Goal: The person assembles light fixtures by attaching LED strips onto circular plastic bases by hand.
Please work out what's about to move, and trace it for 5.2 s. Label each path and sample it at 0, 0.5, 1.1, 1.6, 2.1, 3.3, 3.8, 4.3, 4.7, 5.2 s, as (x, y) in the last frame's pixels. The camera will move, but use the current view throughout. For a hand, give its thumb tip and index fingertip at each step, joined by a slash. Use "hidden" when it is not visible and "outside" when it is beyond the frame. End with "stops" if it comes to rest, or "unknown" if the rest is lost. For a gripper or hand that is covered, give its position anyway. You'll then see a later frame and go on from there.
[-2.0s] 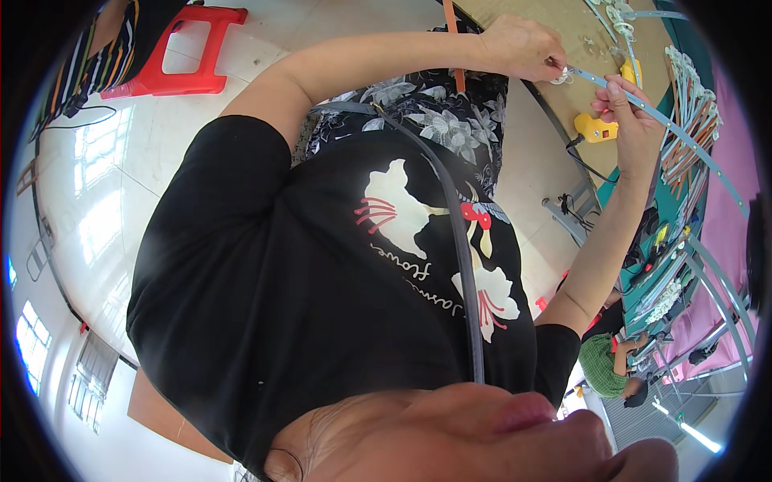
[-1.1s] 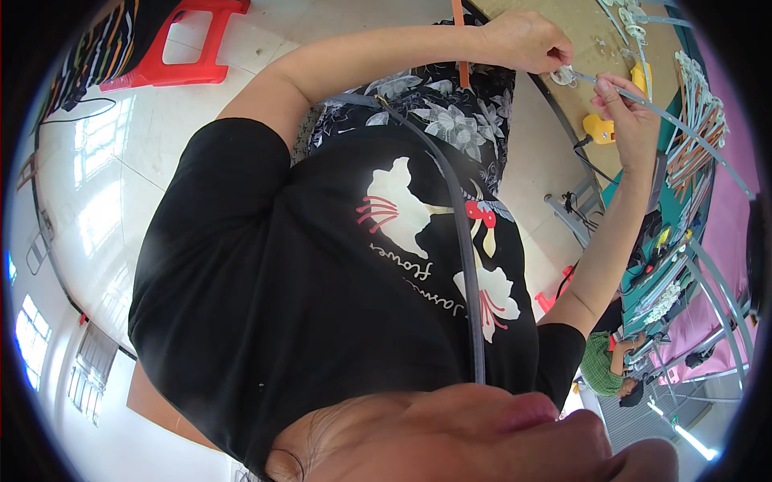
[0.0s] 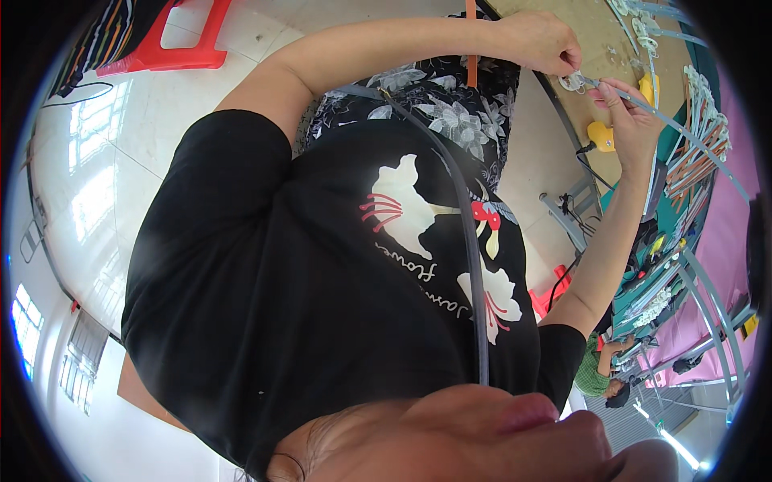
light blue strip with round white base: (669, 122) (664, 121) (680, 134) (676, 137) (717, 139) hidden hidden hidden hidden hidden
left hand: (564, 69)/(566, 68) (563, 68)/(566, 69) (644, 113)/(650, 109) (642, 117)/(641, 115) (626, 100)/(645, 92) (551, 118)/(561, 114) (562, 108)/(572, 106) (558, 96)/(566, 94) (555, 92)/(560, 91) (551, 92)/(557, 90)
right hand: (603, 85)/(600, 79) (596, 81)/(595, 75) (598, 91)/(599, 85) (597, 83)/(612, 76) (645, 80)/(638, 74) (661, 108)/(665, 108) (650, 136)/(651, 135) (664, 140)/(663, 140) (670, 150)/(673, 155) (683, 135)/(685, 135)

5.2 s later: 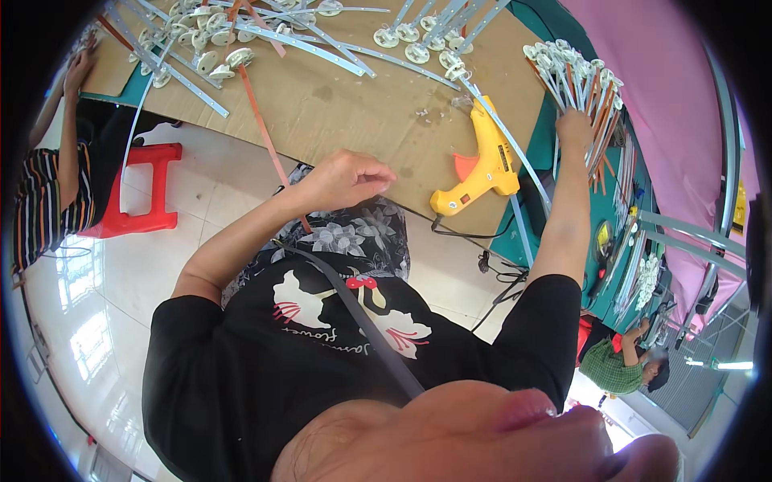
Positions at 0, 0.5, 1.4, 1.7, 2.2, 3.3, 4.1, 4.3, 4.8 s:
light blue strip with round white base: hidden (562, 105) (532, 138) (530, 134) (552, 125) (554, 142) (543, 148) (493, 162) (460, 151)
left hand: (382, 186)/(389, 179) (381, 186)/(390, 178) (388, 190)/(395, 183) (385, 190)/(392, 183) (386, 189)/(393, 181) (504, 92)/(517, 66) (421, 139)/(433, 130) (387, 139)/(399, 129) (378, 154)/(391, 131)
right hand: (566, 117)/(569, 115) (571, 104)/(572, 103) (538, 122)/(537, 115) (532, 127)/(530, 122) (554, 120)/(557, 118) (558, 131)/(562, 127) (540, 132)/(546, 127) (497, 161)/(487, 152) (429, 144)/(417, 140)

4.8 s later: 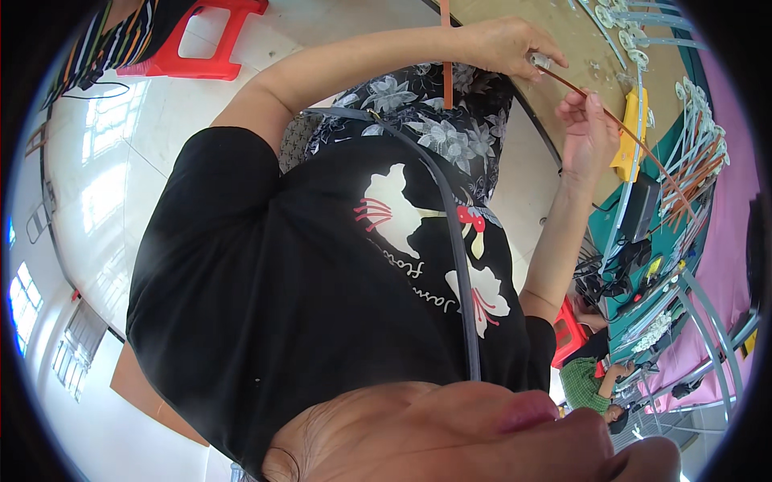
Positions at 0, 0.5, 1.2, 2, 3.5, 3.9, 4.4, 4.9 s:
light blue strip with round white base: (621, 124) (642, 138) (650, 143) (647, 149) (648, 169) (646, 173) (642, 159) (650, 159)
left hand: (542, 77)/(564, 65) (536, 72)/(561, 59) (535, 68)/(540, 67) (542, 67)/(550, 69) (542, 110)/(556, 100) (550, 110)/(549, 99) (564, 125)/(592, 103) (548, 110)/(570, 97)
right hand: (598, 99)/(585, 89) (594, 101)/(591, 91) (597, 104)/(596, 95) (594, 107)/(594, 99) (614, 123)/(610, 115) (614, 134)/(613, 124) (619, 133)/(610, 123) (613, 129)/(607, 117)

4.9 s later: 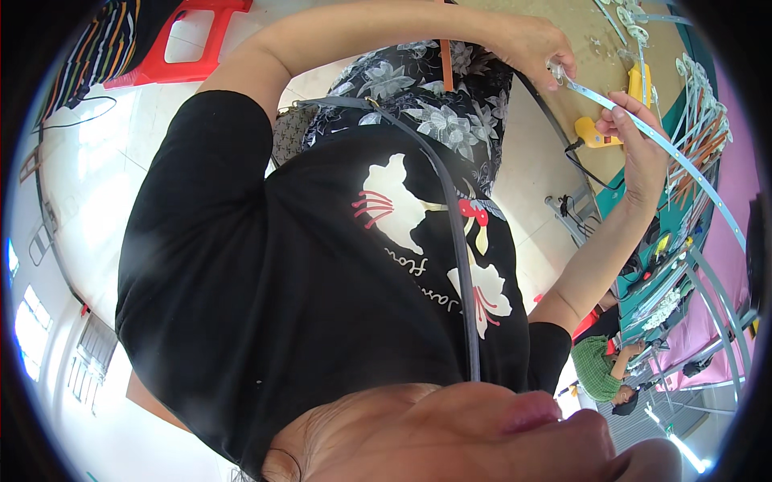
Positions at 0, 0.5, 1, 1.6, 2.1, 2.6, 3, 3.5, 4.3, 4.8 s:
light blue strip with round white base: (657, 139) (654, 131) (647, 124) (656, 148) (659, 153) (653, 142) (657, 155) (653, 142) (667, 138) (668, 149)
left hand: (550, 89)/(571, 75) (546, 81)/(562, 72) (544, 79)/(558, 67) (546, 80)/(562, 64) (549, 65)/(555, 56) (547, 77)/(556, 56) (547, 81)/(555, 58) (560, 86)/(571, 60) (549, 81)/(561, 82) (560, 87)/(571, 63)
right hand: (619, 108)/(611, 95) (622, 100)/(615, 94) (633, 102)/(617, 94) (615, 107)/(615, 95) (617, 107)/(617, 93) (618, 103)/(617, 93) (614, 101)/(615, 92) (622, 98)/(625, 86) unknown

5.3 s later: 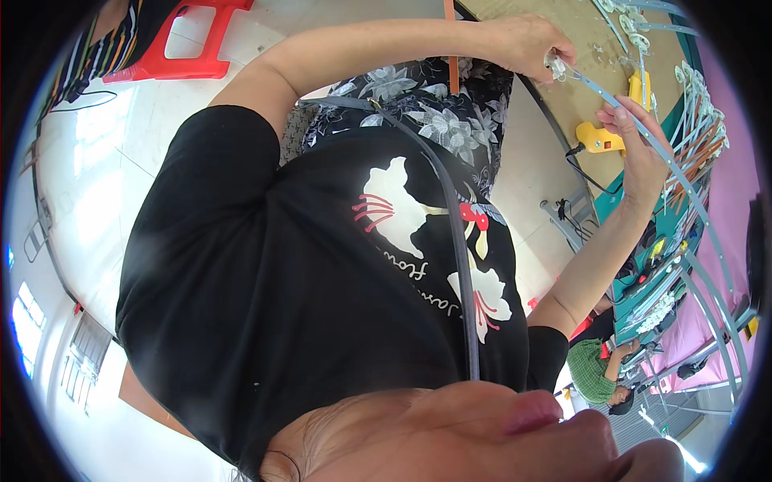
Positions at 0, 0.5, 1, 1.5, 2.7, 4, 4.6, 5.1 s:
light blue strip with round white base: (661, 151) (661, 135) (659, 132) (656, 129) (659, 122) (663, 125) (658, 116) (658, 121)
left hand: (551, 77)/(568, 60) (551, 67)/(571, 57) (551, 54)/(572, 46) (547, 51)/(569, 45) (548, 53)/(570, 45) (623, 100)/(630, 99) (546, 70)/(557, 53) (541, 76)/(549, 62)
right hand: (622, 106)/(618, 95) (610, 89)/(605, 84) (608, 88)/(603, 83) (579, 81)/(579, 77) (570, 72)/(570, 68) (565, 69)/(575, 63) (564, 71)/(567, 68) (565, 75)/(569, 72)

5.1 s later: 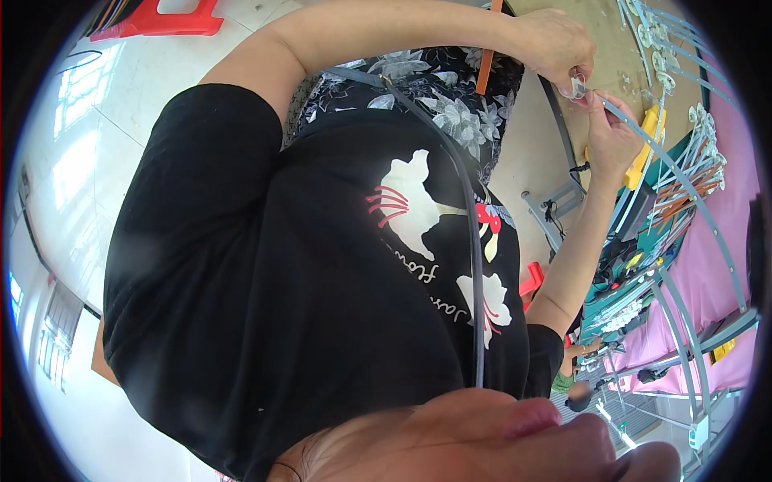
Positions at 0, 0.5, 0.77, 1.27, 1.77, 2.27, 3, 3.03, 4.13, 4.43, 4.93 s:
light blue strip with round white base: (669, 163) (671, 156) (670, 154) (681, 155) (699, 188) hidden hidden hidden hidden hidden hidden
light blue strip with round white base: hidden hidden hidden hidden hidden hidden hidden hidden (657, 180) (653, 173) (684, 192)
left hand: (566, 90)/(576, 77) (561, 86)/(571, 74) (558, 92)/(568, 81) (569, 92)/(579, 81) (558, 91)/(567, 79) (563, 82)/(591, 62) (555, 77)/(580, 70) (554, 76)/(580, 70) (554, 74)/(575, 69) (555, 74)/(574, 68) (567, 79)/(584, 70)
right hand: (590, 94)/(594, 92) (587, 90)/(590, 88) (587, 93)/(589, 90) (590, 91)/(590, 92) (581, 93)/(585, 93) (670, 101)/(668, 95) (665, 69)/(665, 69) (664, 67)/(663, 67) (663, 172)/(666, 172) (652, 174)/(659, 170) (684, 192)/(687, 189)

